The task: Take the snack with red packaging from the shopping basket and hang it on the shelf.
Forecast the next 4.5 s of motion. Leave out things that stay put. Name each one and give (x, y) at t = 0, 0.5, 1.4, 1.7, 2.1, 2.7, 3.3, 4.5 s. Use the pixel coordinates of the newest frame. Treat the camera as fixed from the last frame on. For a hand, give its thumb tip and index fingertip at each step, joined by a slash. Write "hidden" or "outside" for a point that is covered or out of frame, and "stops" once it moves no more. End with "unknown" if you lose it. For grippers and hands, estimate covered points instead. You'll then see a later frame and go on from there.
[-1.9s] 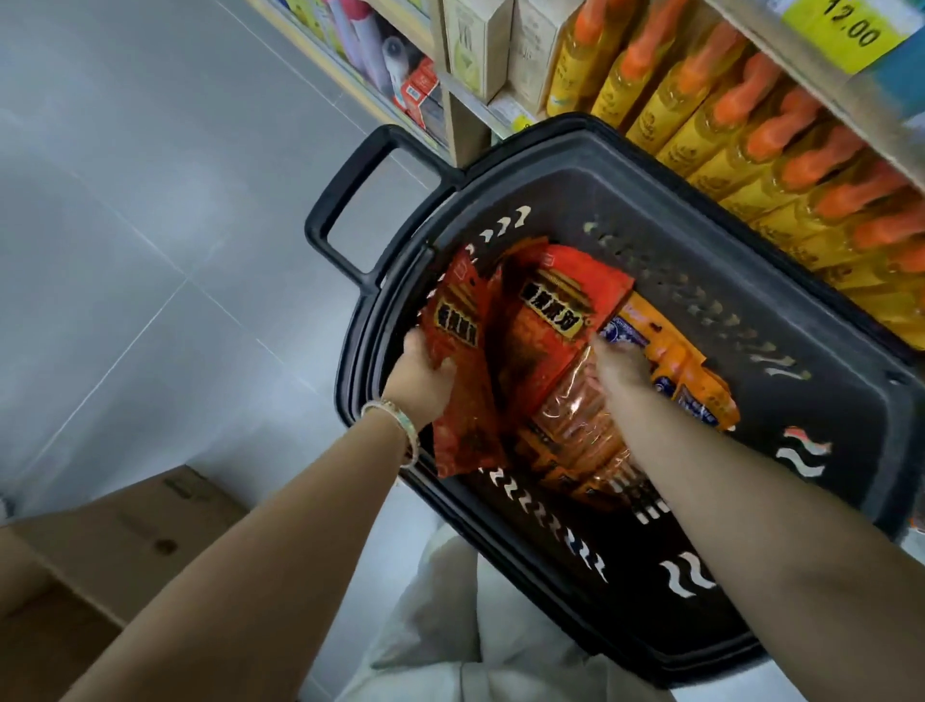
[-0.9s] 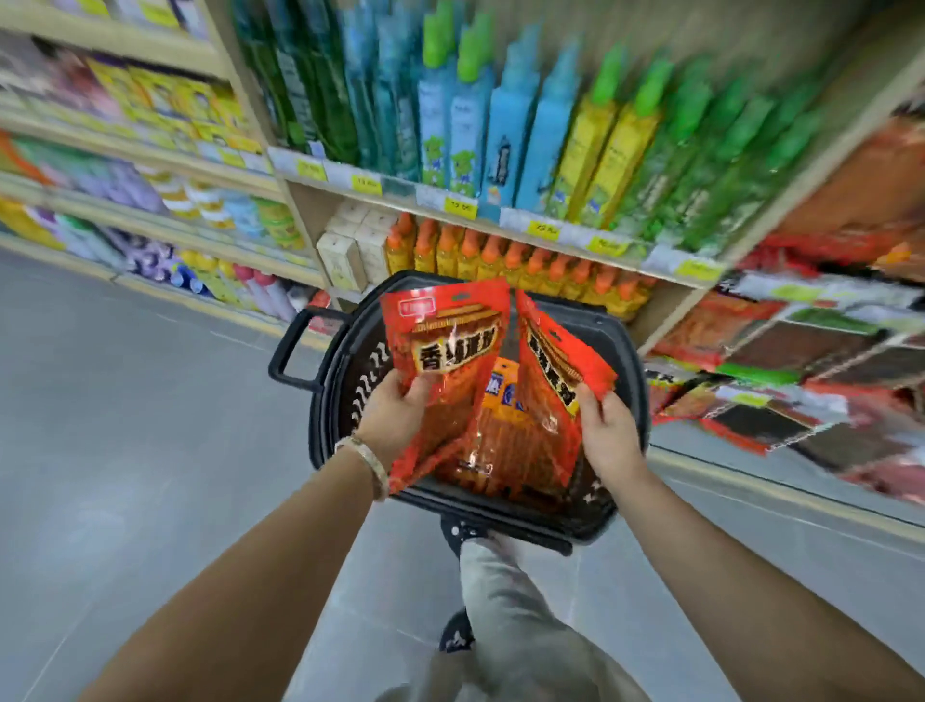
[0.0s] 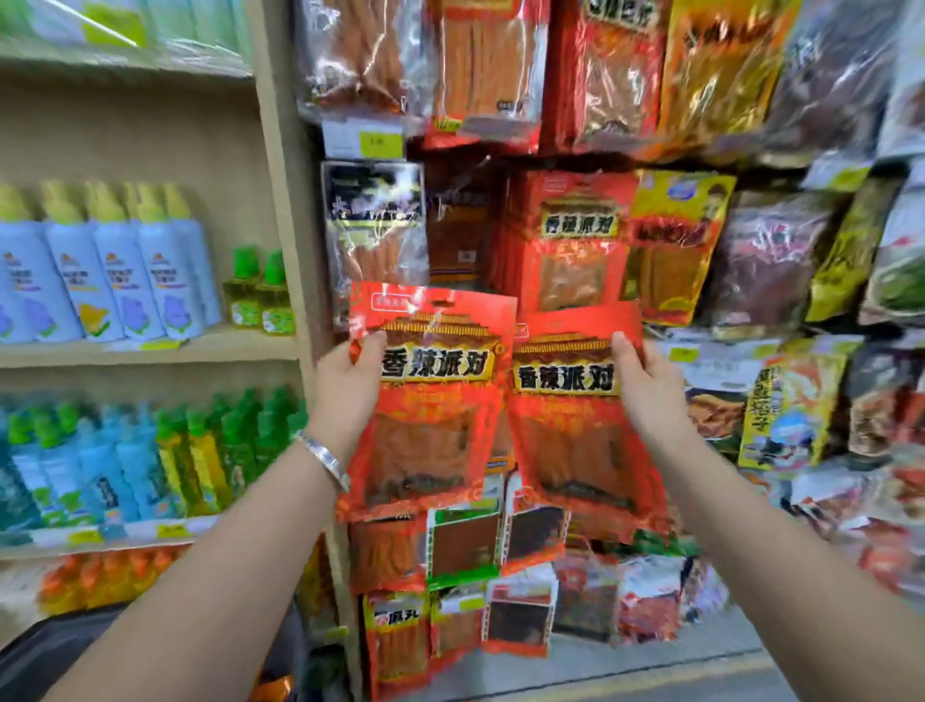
red snack packet: (426, 402) (515, 300) (568, 266) (606, 276) (610, 240) (585, 246) (573, 246) hidden
red snack packet: (585, 417) (617, 280) (619, 236) (591, 184) hidden hidden hidden hidden
left hand: (379, 332)/(387, 360) (485, 220)/(474, 254) (539, 206)/(539, 228) (553, 210)/(535, 186) (596, 190)/(583, 135) (567, 250)/(564, 203) (550, 288)/(557, 259) outside
right hand: (618, 332)/(606, 366) (664, 203)/(647, 222) (633, 193)/(623, 210) (636, 190)/(626, 198) (642, 154)/(632, 166) (620, 219)/(645, 188) (581, 290)/(583, 251) outside

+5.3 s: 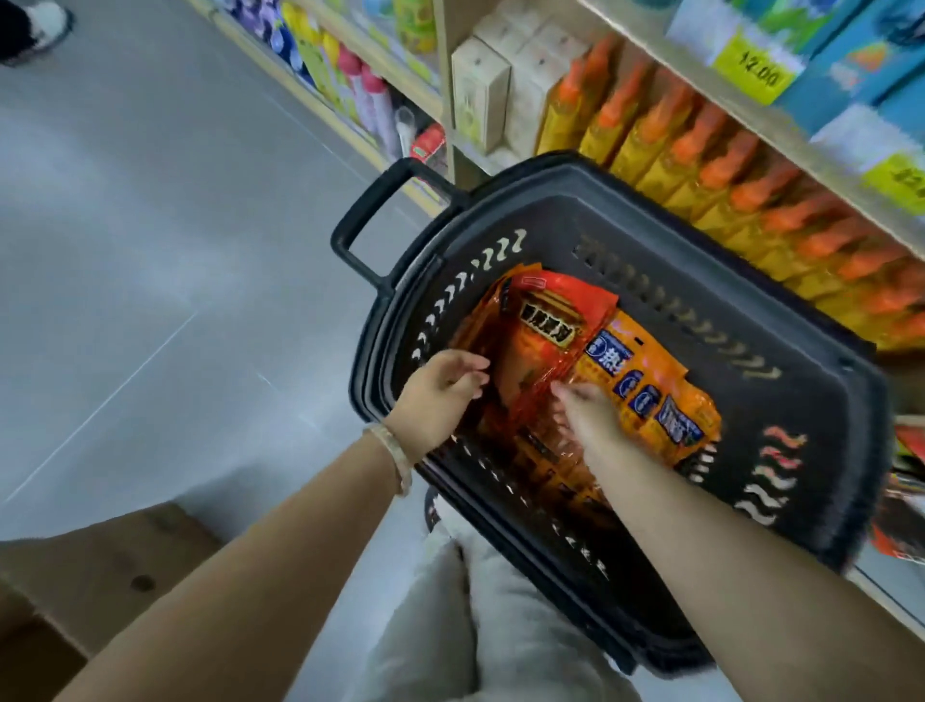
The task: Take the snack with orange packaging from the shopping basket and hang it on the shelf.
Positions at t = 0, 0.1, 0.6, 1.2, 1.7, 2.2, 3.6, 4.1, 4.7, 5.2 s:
red snack packet: (546, 336) (546, 336) (557, 353) (508, 352) (470, 368) (477, 344) hidden hidden hidden hidden
red snack packet: hidden hidden hidden hidden (550, 328) (605, 366) hidden hidden hidden hidden
left hand: (475, 372)/(490, 366) (477, 349)/(490, 344) (470, 363)/(478, 356) (484, 324)/(468, 322) (455, 346)/(446, 342) (457, 313)/(455, 317) unknown
right hand: (552, 378)/(556, 389) (543, 358)/(554, 372) (581, 377)/(605, 373) (583, 342)/(578, 346) (549, 344)/(555, 367) (634, 370)/(624, 391) unknown

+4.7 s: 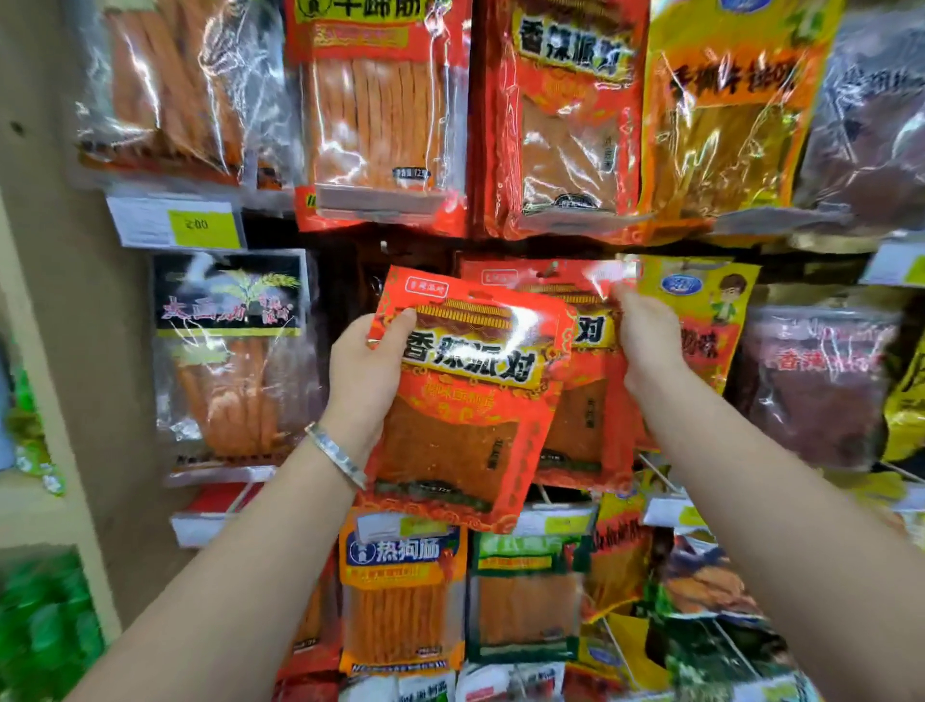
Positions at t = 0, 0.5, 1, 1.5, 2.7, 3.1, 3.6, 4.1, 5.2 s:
red snack packet: (465, 398) (525, 397) (570, 368) (555, 376) hidden hidden hidden hidden hidden
red snack packet: (585, 373) (562, 277) hidden hidden hidden hidden hidden hidden hidden
left hand: (410, 308)/(421, 325) (490, 312)/(486, 322) (539, 276)/(516, 203) (541, 297)/(519, 216) outside unknown
right hand: (613, 284)/(614, 306) (597, 297)/(599, 299) (621, 250)/(612, 252) (601, 271)/(617, 270) outside unknown

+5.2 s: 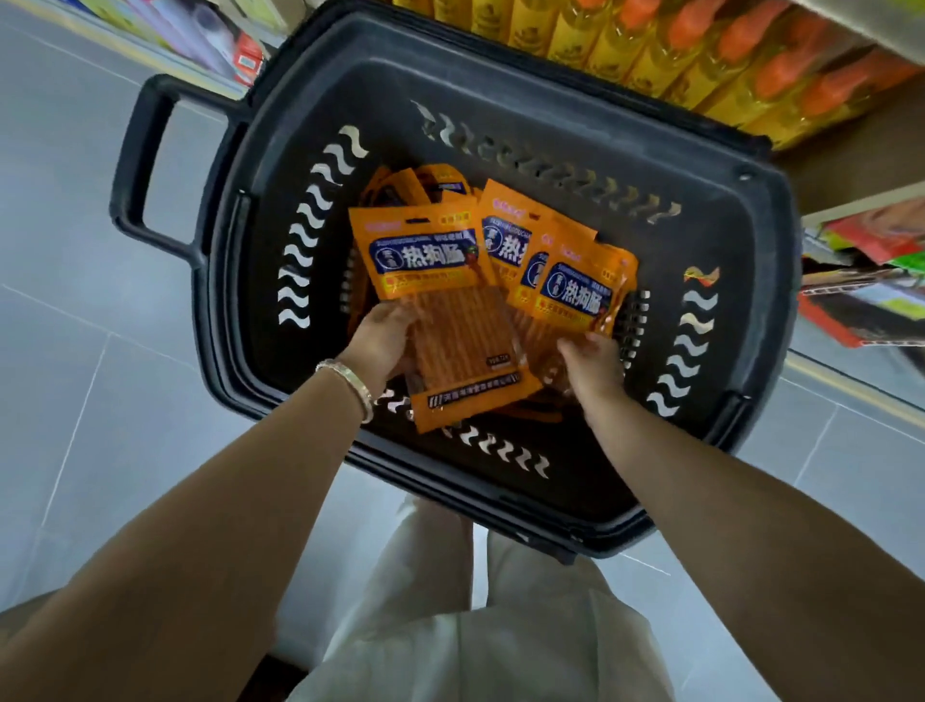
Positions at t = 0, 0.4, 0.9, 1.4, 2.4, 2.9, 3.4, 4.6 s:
orange snack packet: (441, 311) (428, 323) (412, 311) (429, 277) hidden hidden hidden hidden
orange snack packet: (567, 307) (554, 313) (499, 297) (578, 312) hidden hidden hidden hidden
left hand: (416, 308)/(426, 309) (402, 297)/(403, 314) (395, 297)/(394, 303) (403, 242)/(391, 266) unknown
right hand: (558, 336)/(566, 330) (542, 316)/(577, 319) (532, 284)/(550, 300) (593, 313)/(601, 308) unknown

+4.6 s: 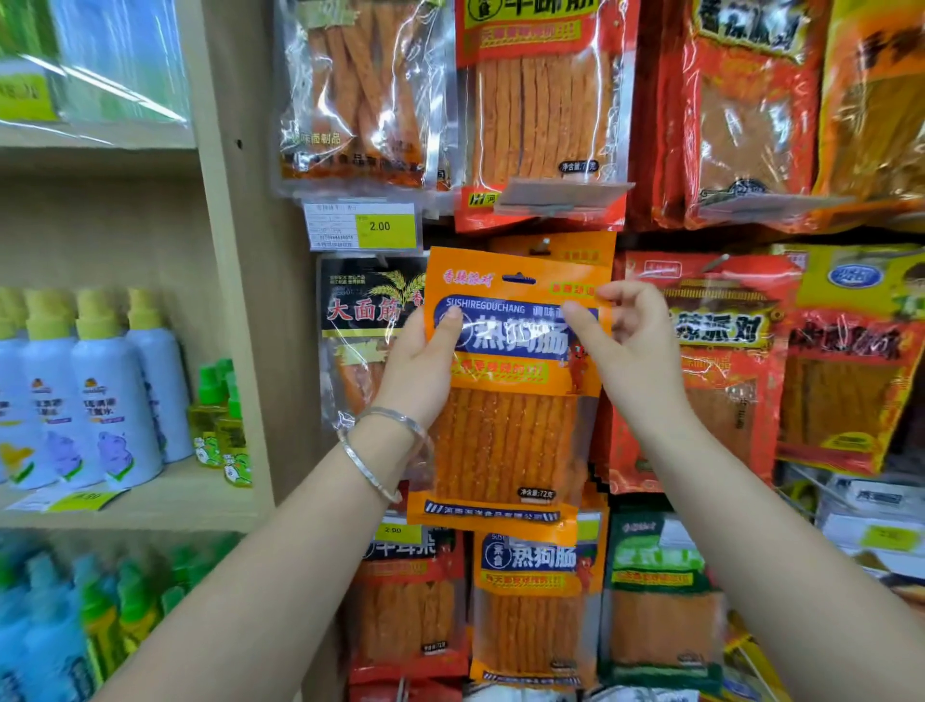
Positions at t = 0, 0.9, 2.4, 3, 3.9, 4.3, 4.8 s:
orange snack packet: (509, 394) (557, 370) (538, 352) (518, 313) hidden hidden hidden
left hand: (454, 303)/(465, 306) (491, 271)/(494, 193) (502, 412)/(506, 345) (511, 377)/(497, 330) unknown
right hand: (568, 304)/(596, 295) (591, 274)/(592, 250) (556, 399)/(564, 339) (545, 353)/(546, 330) outside outside outside

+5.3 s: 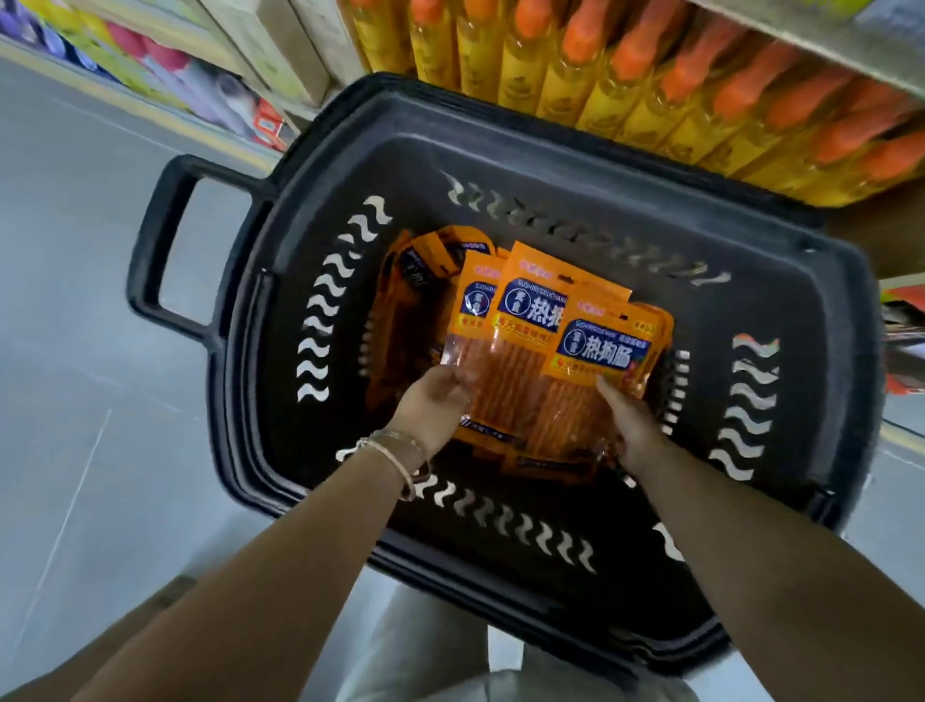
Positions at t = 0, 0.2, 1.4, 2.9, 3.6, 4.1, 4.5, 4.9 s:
orange snack packet: (517, 347) (517, 347) (421, 368) hidden hidden hidden hidden hidden
orange snack packet: (590, 379) (595, 382) (565, 371) hidden hidden hidden hidden hidden
left hand: (467, 388)/(476, 382) (451, 401)/(459, 395) (420, 364)/(407, 368) unknown
right hand: (587, 373)/(596, 382) (601, 380)/(618, 391) (552, 375)/(583, 360) unknown

